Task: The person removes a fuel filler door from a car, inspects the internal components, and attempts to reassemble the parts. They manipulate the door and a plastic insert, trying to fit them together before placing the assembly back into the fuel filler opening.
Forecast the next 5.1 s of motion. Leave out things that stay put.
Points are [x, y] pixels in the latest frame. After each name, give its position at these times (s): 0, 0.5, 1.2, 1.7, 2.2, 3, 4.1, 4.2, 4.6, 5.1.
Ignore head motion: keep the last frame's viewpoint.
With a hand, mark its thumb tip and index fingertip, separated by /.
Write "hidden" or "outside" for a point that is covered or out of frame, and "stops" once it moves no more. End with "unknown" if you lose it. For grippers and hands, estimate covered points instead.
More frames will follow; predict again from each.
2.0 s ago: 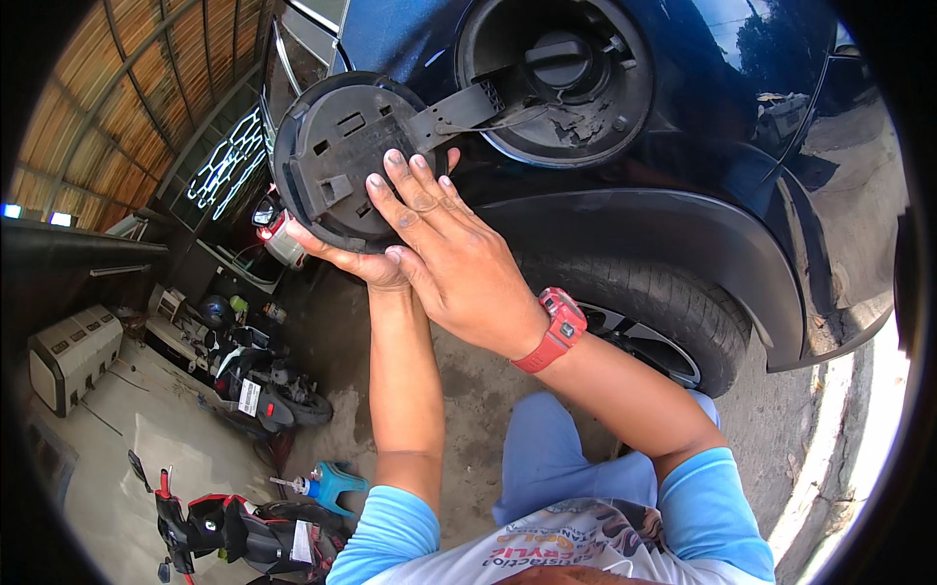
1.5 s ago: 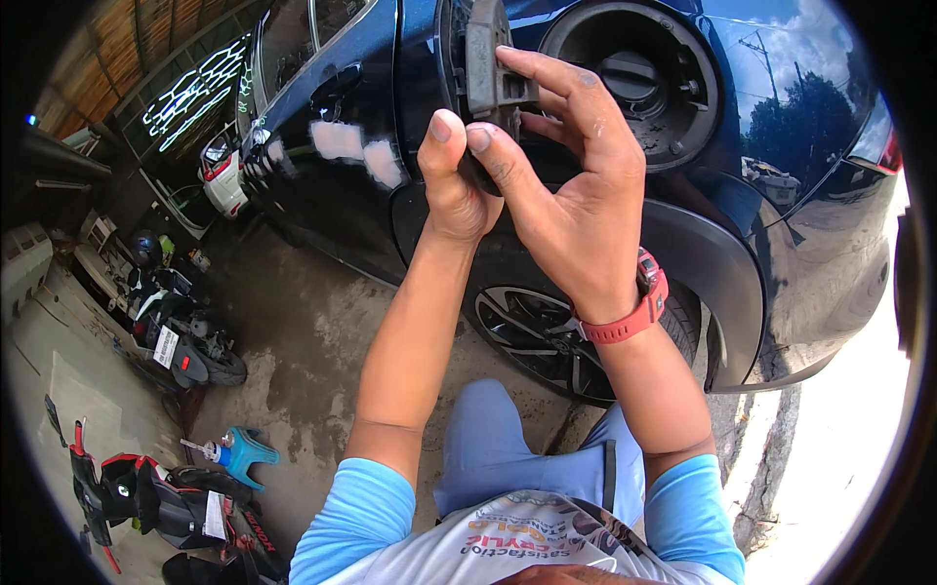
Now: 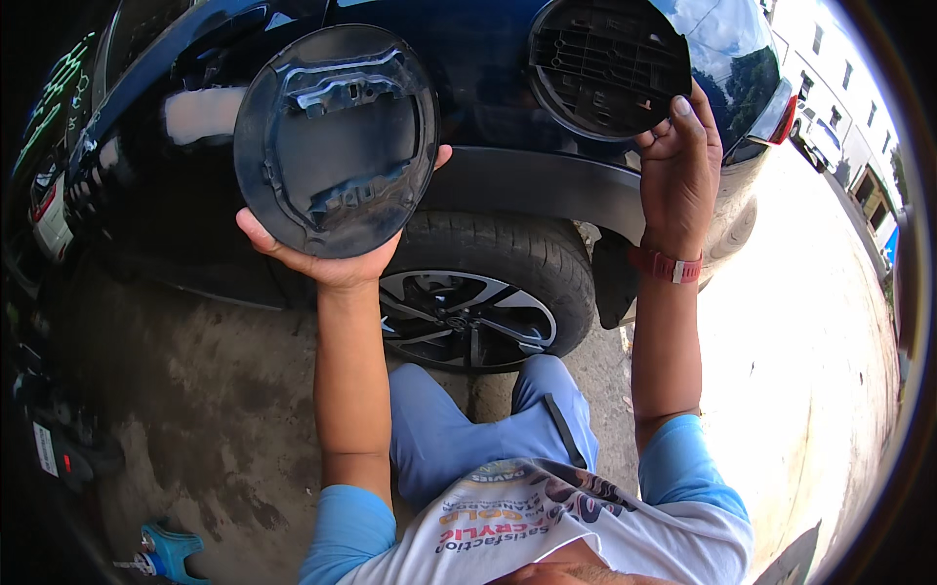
round dark blue fuel door cover: [335, 142] [359, 119] [317, 170] [309, 160] [429, 69] [482, 50] [416, 53] [414, 53] [421, 55] [467, 50]
black plastic hinged fuel flap insert: [611, 61] [609, 64] [622, 64] [618, 63] [605, 59] [602, 56] [577, 45] [579, 45] [580, 45] [571, 47]
left hand: [222, 217]/[312, 88] [240, 190]/[330, 66] [219, 260]/[285, 128] [214, 249]/[276, 119] [304, 124]/[411, 29] [384, 81]/[483, 13] [284, 95]/[382, 1] [285, 96]/[381, 4] [298, 95]/[387, 7] [414, 83]/[487, 35]
right hand: [684, 107]/[677, 72] [678, 105]/[673, 69] [687, 103]/[681, 75] [691, 104]/[699, 63] [663, 99]/[680, 50] [655, 97]/[663, 42] [616, 91]/[624, 20] [617, 92]/[625, 21] [623, 89]/[622, 26] [641, 88]/[626, 40]

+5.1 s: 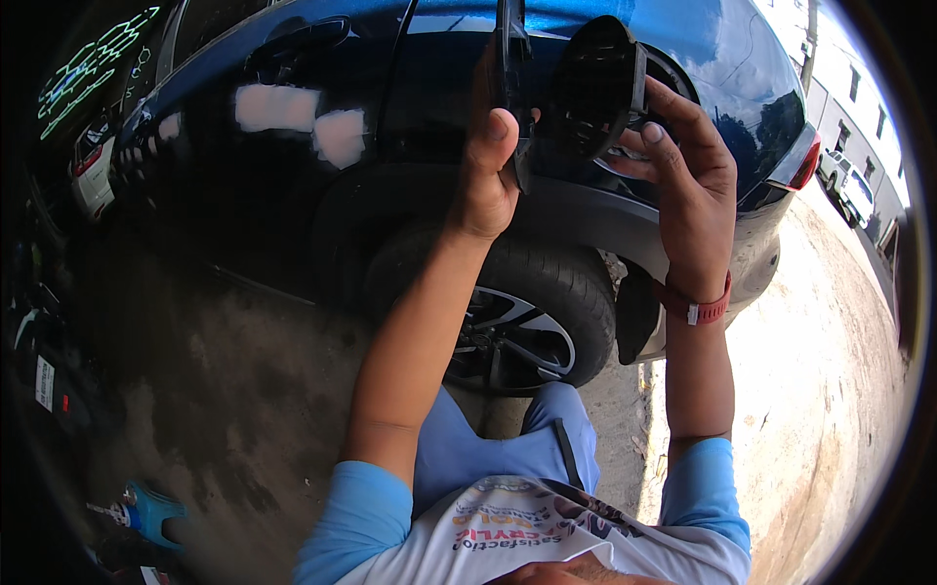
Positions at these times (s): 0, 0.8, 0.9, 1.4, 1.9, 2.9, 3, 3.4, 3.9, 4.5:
round dark blue fuel door cover: [514, 88] [540, 82] [531, 83] [479, 87] [490, 89] [422, 128] [423, 127] [426, 124] [467, 108] [481, 95]
left hand: [470, 110]/[531, 75] [505, 91]/[568, 70] [482, 88]/[553, 59] [383, 102]/[460, 45] [401, 101]/[476, 48] [319, 157]/[399, 77] unknown

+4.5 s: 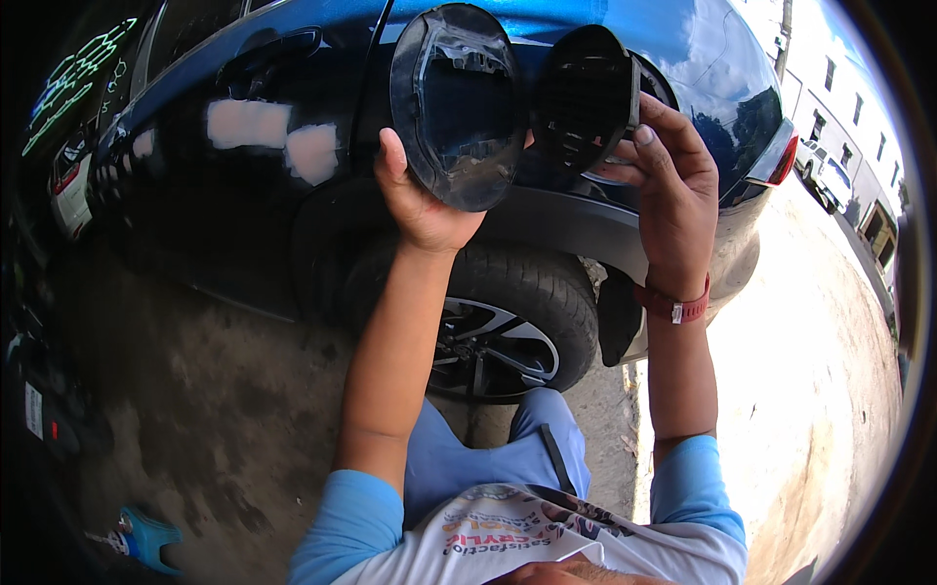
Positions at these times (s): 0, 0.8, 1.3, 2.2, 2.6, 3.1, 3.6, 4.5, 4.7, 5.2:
round dark blue fuel door cover: [457, 107] [491, 102] [510, 94] [515, 85] [530, 88] [546, 88] [533, 85] [551, 91] [550, 87] [512, 86]
black plastic hinged fuel flap insert: [584, 98] [581, 99] [571, 96] [569, 95] [577, 96] [596, 90] [579, 91] [600, 88] [596, 86] [538, 87]
left hand: [365, 131]/[445, 63] [433, 139]/[499, 84] [475, 124]/[534, 76] [494, 104]/[543, 81] [544, 123]/[517, 44] [579, 123]/[523, 37] [541, 105]/[529, 44] [574, 127]/[516, 37] [574, 110]/[526, 35] [491, 95]/[529, 68]
right hand: [645, 131]/[634, 98] [639, 131]/[628, 98] [625, 124]/[612, 92] [623, 124]/[610, 91] [625, 123]/[609, 89] [632, 125]/[615, 88] [623, 124]/[608, 86] [628, 125]/[614, 87] [624, 123]/[609, 86] [579, 114]/[569, 76]

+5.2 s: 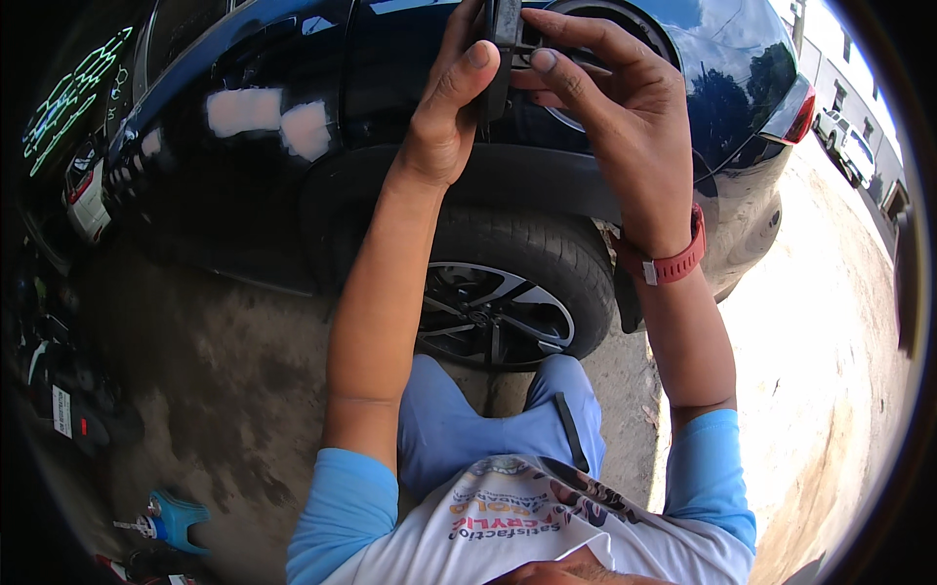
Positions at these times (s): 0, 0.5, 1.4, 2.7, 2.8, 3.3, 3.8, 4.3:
round dark blue fuel door cover: [482, 41] [437, 41] [449, 27] [425, 43] [413, 41] [352, 108] [364, 116] [433, 72]
black plastic hinged fuel flap insert: [501, 37] [476, 46] [463, 31] [476, 44] [488, 44] [595, 61] [606, 61] [579, 57]
left hand: [455, 52]/[503, 23] [366, 42]/[430, 0] [375, 35]/outside [349, 46]/outside [333, 53]/outside [247, 162]/[316, 59] [256, 177]/[331, 71] [329, 99]/[416, 19]
right hand: [548, 59]/[535, 23] [590, 57]/[554, 7] [543, 56]/[508, 34] [571, 53]/[552, 35] [585, 55]/[565, 38] [680, 81]/[658, 55] [684, 78]/[663, 52] [658, 69]/[640, 48]

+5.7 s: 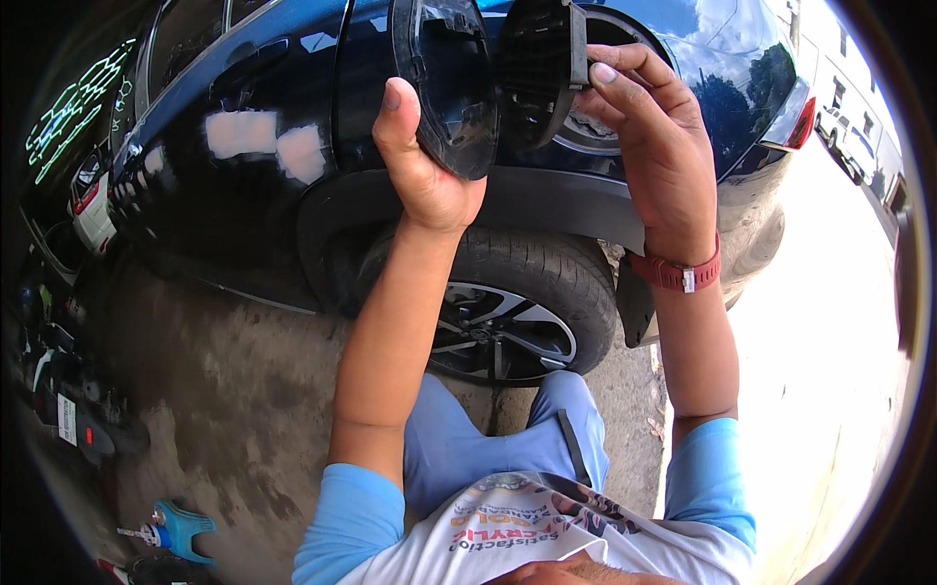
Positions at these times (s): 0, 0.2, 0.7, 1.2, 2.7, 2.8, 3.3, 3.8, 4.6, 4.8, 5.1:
round dark blue fuel door cover: [445, 73] [442, 78] [401, 112] [416, 307] [471, 273] [473, 285] [447, 279] [421, 275] [390, 99] [418, 81] [441, 72]
black plastic hinged fuel flap insert: [542, 70] [543, 66] [551, 67] [547, 106] [547, 106] [547, 106] [547, 106] [547, 106] [536, 67] [538, 70] [548, 64]
left hand: [364, 86]/[445, 24] [362, 86]/[448, 31] [301, 163]/[378, 66] [452, 370]/[381, 268] [443, 324]/[417, 291] [451, 336]/[405, 292] [483, 346]/[386, 237] [472, 355]/[371, 220] [296, 149]/[414, 57] [325, 114]/[436, 48] [370, 77]/[461, 44]
right hand: [608, 74]/[588, 59] [614, 75]/[594, 59] [624, 80]/[601, 52] [500, 342]/[490, 307] [537, 299]/[530, 274] [540, 284]/[531, 268] [484, 251]/[477, 238] [464, 247]/[456, 217] [586, 77]/[573, 54] [591, 78]/[572, 60] [606, 73]/[580, 57]

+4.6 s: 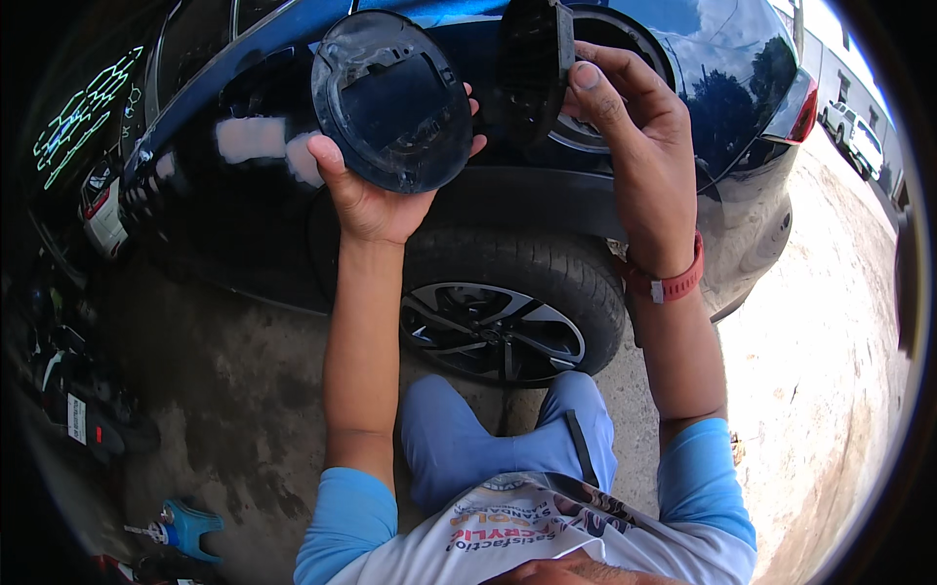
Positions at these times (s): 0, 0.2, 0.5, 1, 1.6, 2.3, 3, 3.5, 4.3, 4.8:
round dark blue fuel door cover: [391, 102] [417, 84] [439, 76] [466, 66] [432, 84] [447, 85] [457, 78] [410, 106] [375, 251] [382, 224]
black plastic hinged fuel flap insert: [533, 67] [535, 70] [545, 64] [564, 65] [545, 67] [538, 66] [531, 66] [600, 75] [633, 74] [620, 77]
left hand: [301, 152]/[415, 62] [328, 119]/[435, 52] [370, 82]/[459, 47] [424, 60]/[497, 51] [327, 99]/[448, 46] [358, 99]/[464, 54] [398, 86]/[481, 65] [330, 142]/[437, 74] [302, 322]/[388, 196] [306, 287]/[396, 173]
right hand: [576, 74]/[565, 52] [582, 74]/[565, 58] [598, 70]/[573, 55] [616, 71]/[591, 57] [606, 69]/[578, 59] unknown

